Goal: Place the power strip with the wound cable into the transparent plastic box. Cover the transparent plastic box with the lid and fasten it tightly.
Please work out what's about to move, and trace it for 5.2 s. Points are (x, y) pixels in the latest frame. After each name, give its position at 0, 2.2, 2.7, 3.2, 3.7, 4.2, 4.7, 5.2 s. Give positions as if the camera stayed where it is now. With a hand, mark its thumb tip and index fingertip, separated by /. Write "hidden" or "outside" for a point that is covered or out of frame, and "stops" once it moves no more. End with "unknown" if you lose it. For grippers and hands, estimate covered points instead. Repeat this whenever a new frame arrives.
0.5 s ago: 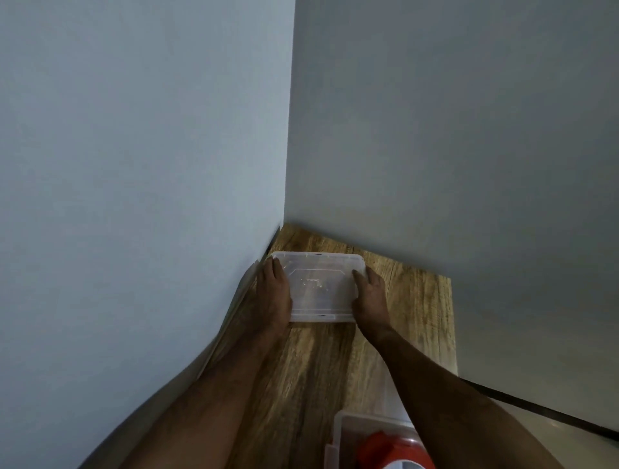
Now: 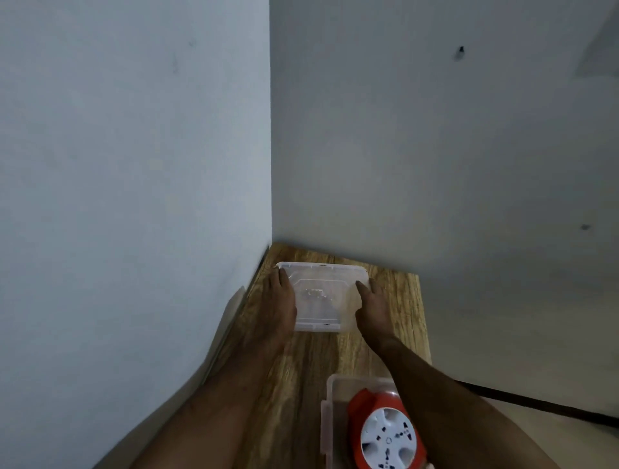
translucent plastic lid: (322, 296) (370, 394) (359, 354) (363, 352) stops
transparent plastic box with red latches: (379, 430) (379, 430) (379, 430) (379, 430) (379, 430) (360, 361) stops
left hand: (285, 292)/(277, 270) (318, 390)/(313, 350) unknown

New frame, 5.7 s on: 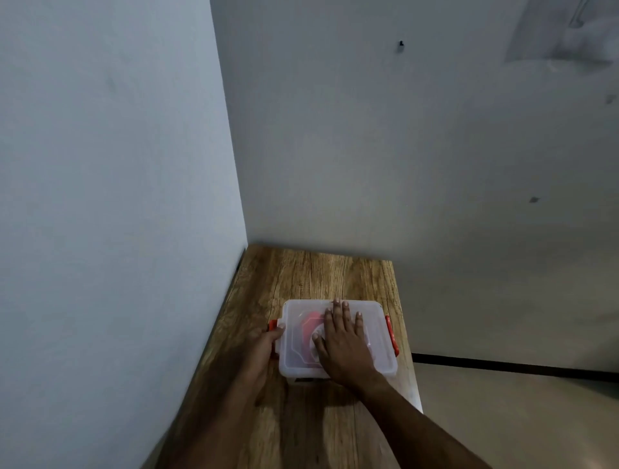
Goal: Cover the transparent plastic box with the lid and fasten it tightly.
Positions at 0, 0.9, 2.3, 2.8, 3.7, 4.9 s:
translucent plastic lid: (337, 337) (338, 337) (335, 333) (336, 307) (337, 260) (337, 254)
transparent plastic box with red latches: (336, 346) (337, 347) (335, 342) (335, 316) (336, 267) (337, 262)
round red and white power strip reel: (332, 338) (332, 338) (331, 334) (332, 311) (334, 269) (336, 263)
left hand: (284, 328)/(287, 329) (290, 324)/(286, 323) (330, 355)/(315, 337) (326, 348)/(319, 312) (331, 266)/(321, 255) (333, 264)/(322, 247)
right hand: (319, 331)/(330, 315) (320, 334)/(333, 319) (339, 342)/(353, 325) (337, 315)/(351, 305) (338, 262)/(349, 257) (347, 261)/(357, 250)

